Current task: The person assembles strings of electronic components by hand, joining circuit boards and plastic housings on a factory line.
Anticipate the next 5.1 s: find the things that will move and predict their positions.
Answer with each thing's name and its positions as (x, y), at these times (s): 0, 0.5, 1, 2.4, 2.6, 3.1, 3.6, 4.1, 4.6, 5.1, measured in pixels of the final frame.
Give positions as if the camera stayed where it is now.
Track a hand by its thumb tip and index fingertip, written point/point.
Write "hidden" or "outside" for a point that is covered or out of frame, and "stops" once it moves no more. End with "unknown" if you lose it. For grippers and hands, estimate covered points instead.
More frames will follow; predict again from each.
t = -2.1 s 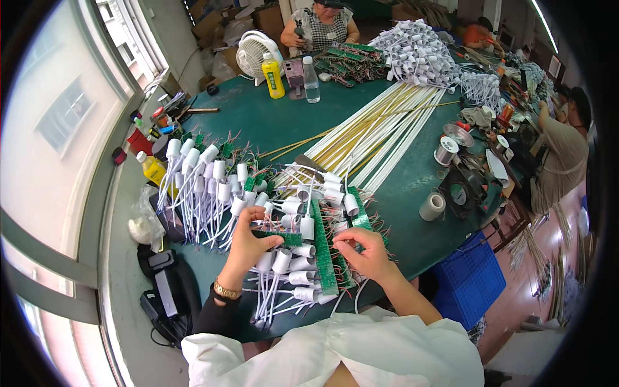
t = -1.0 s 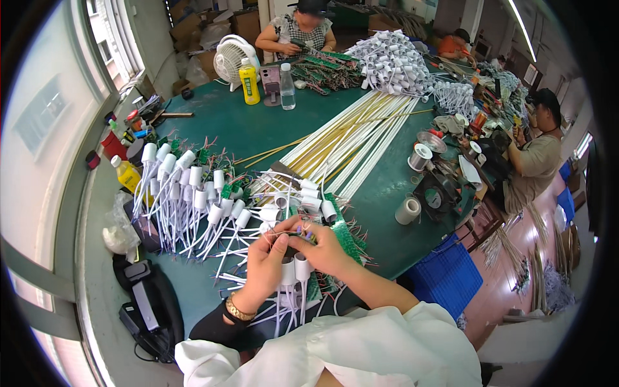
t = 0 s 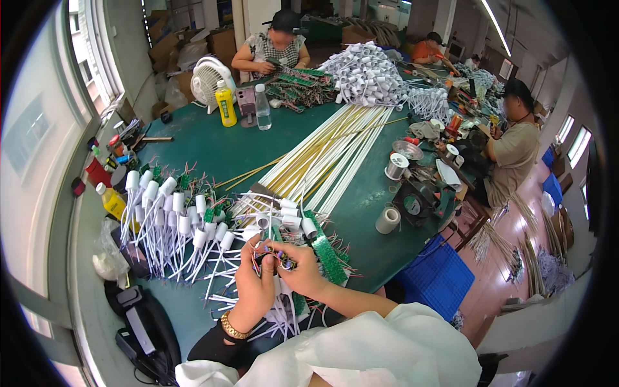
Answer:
short green circuit board with white housings and wires: (275, 259) (281, 256) (284, 258) (322, 265) (278, 241) (144, 182) (151, 190) (154, 186) stops
left hand: (268, 254)/(260, 238) (272, 253)/(262, 261) (273, 257)/(261, 262) (318, 302)/(301, 267) (256, 273)/(244, 252) (150, 194)/(137, 196) (152, 217)/(142, 208) (277, 247)/(282, 224) (257, 270)/(252, 252) (226, 291)/(187, 262)
right hand: (271, 259)/(269, 242) (276, 256)/(275, 246) (276, 258)/(271, 245) (326, 260)/(334, 222) (316, 242)/(298, 219) (320, 274)/(314, 264) (324, 281)/(321, 276) (324, 288)/(322, 284) (327, 297)/(323, 287) (345, 319)/(319, 282)

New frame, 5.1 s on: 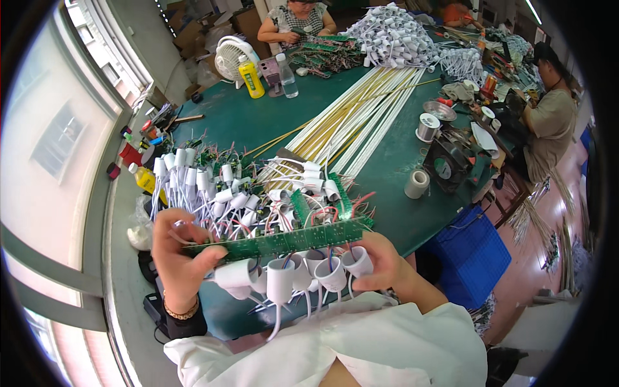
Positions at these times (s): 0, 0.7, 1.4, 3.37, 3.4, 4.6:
long green circuit board with white housings and wires: (282, 245) (317, 222) (298, 241) (307, 219) (306, 218) (303, 228)
left hand: (228, 250)/(194, 222) (285, 234)/(290, 225) (277, 259)/(293, 238) (285, 235)/(298, 221) stops
right hand: (352, 288)/(328, 245) (356, 220)/(330, 212) (338, 231)/(321, 221) (335, 207)/(334, 197) (335, 206)/(335, 197) (325, 209)/(318, 201)

